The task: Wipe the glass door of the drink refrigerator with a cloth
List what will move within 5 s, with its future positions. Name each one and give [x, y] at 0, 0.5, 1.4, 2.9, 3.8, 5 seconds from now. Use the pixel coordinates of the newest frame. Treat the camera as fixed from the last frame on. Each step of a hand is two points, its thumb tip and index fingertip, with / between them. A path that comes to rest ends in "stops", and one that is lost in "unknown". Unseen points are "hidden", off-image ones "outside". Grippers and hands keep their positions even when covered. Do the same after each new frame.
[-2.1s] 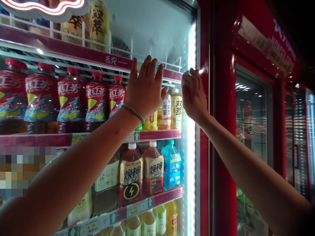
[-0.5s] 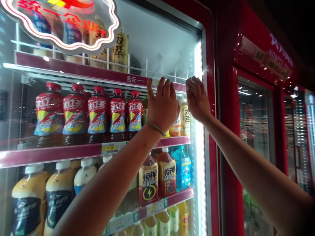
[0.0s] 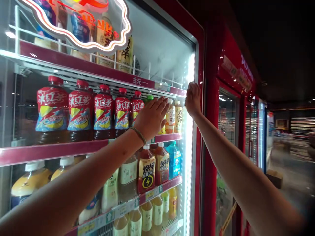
small white cloth: [190, 87] [190, 93] [189, 104] [145, 85] [130, 84] [124, 84]
left hand: [165, 118]/[170, 105] [149, 106]/[155, 90] [146, 108]/[155, 91] [58, 145]/[71, 122] [55, 149]/[69, 126] [53, 151]/[66, 128]

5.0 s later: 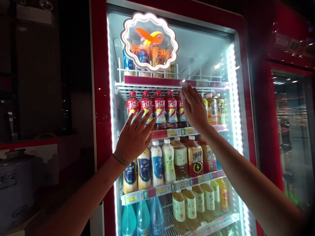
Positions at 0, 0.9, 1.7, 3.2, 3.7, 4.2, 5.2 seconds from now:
small white cloth: [186, 87] [180, 87] [173, 86] [146, 95] [141, 95] [124, 79] [118, 122]
left hand: [150, 132]/[157, 119] [150, 133]/[157, 119] [148, 134]/[152, 122] [144, 133]/[147, 124] [128, 135]/[131, 123] [113, 144]/[122, 133] [124, 161]/[128, 150]
right hand: [182, 103]/[179, 87] [177, 101]/[175, 83] [170, 102]/[169, 83] [156, 107]/[148, 91] [146, 105]/[136, 88] [127, 97]/[113, 84] [134, 125]/[117, 118]

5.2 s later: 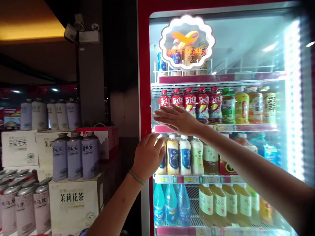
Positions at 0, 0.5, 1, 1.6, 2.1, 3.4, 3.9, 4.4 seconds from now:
small white cloth: [157, 115] [189, 112] [177, 120] [243, 118] [265, 115] [296, 126] [298, 122] [306, 121]
left hand: [162, 145]/[165, 137] [165, 141]/[164, 127] [164, 143]/[167, 129] [202, 145]/[206, 129] [243, 142]/[250, 127] [244, 142]/[254, 128] [248, 140]/[257, 125] [286, 113]/[297, 96]
right hand: [169, 119]/[158, 111] [193, 124]/[187, 114] [184, 135]/[180, 120] [245, 132]/[244, 117] [267, 130]/[273, 114] [297, 138]/[297, 125] [299, 133]/[294, 121] [305, 133]/[307, 122]

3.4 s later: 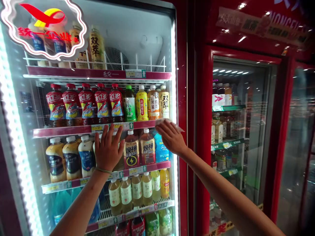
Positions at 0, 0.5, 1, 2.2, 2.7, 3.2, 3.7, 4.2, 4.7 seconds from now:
small white cloth: [163, 123] [165, 120] [169, 119] [162, 80] [169, 72] [151, 109] [129, 101] [160, 71] [161, 84]
left hand: [123, 141]/[122, 128] [126, 139]/[124, 125] [151, 113]/[154, 99] [150, 113]/[152, 98] [148, 112]/[151, 99] [136, 105]/[140, 94] [113, 109]/[116, 95] [112, 110]/[115, 96] [110, 110]/[116, 97]
right hand: [166, 133]/[160, 123] [168, 129]/[160, 120] [171, 128]/[164, 120] [162, 96]/[157, 82] [167, 88]/[163, 76] [156, 120]/[147, 111] [133, 117]/[122, 105] [154, 88]/[152, 72] [160, 101]/[154, 88]

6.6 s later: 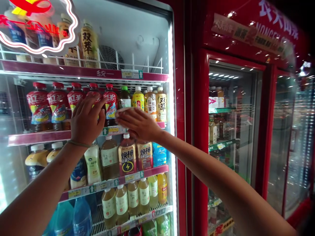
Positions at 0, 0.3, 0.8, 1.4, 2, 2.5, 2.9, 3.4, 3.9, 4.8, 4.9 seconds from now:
small white cloth: [122, 113] [156, 69] [127, 105] [170, 117] [169, 82] [173, 73] [138, 111] [175, 70] [123, 94] [88, 107] [78, 125]
left hand: [103, 111]/[108, 99] [103, 111]/[110, 98] [106, 112]/[109, 99] [151, 116]/[156, 103] [151, 117]/[155, 103] [144, 114]/[150, 101] [128, 109]/[135, 99] [104, 113]/[105, 98] [81, 113]/[84, 99] [52, 125]/[49, 108] [51, 126]/[50, 108]
right hand: [129, 129]/[118, 118] [149, 86]/[149, 67] [133, 122]/[124, 109] [169, 128]/[166, 114] [166, 98]/[163, 84] [169, 89]/[167, 75] [139, 129]/[130, 118] [170, 84]/[170, 72] [122, 112]/[115, 92] [90, 127]/[75, 110] [85, 144]/[65, 133]

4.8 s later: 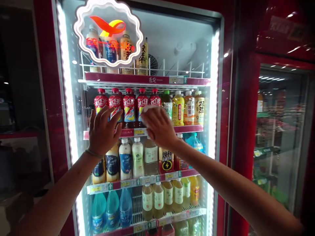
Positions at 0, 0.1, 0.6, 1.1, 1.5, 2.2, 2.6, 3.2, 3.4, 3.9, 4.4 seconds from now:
small white cloth: [149, 110] [139, 126] [140, 94] [167, 72] [127, 129] [135, 109] [186, 74] [181, 93] [221, 94] [139, 114] [196, 107]
left hand: [120, 124]/[124, 110] [120, 125]/[124, 111] [117, 125]/[120, 111] [111, 123]/[117, 111] [112, 123]/[117, 111] [114, 124]/[118, 112] [119, 125]/[118, 111] [119, 125]/[119, 111] [120, 125]/[119, 110] [120, 125]/[120, 110] [151, 127]/[158, 111]
right hand: [148, 128]/[141, 113] [143, 142]/[132, 131] [139, 113]/[133, 95] [161, 90]/[158, 73] [130, 145]/[118, 133] [135, 127]/[128, 110] [174, 89]/[176, 70] [178, 109]/[176, 94] [208, 104]/[214, 91] [136, 133]/[132, 117] [191, 122]/[194, 106]

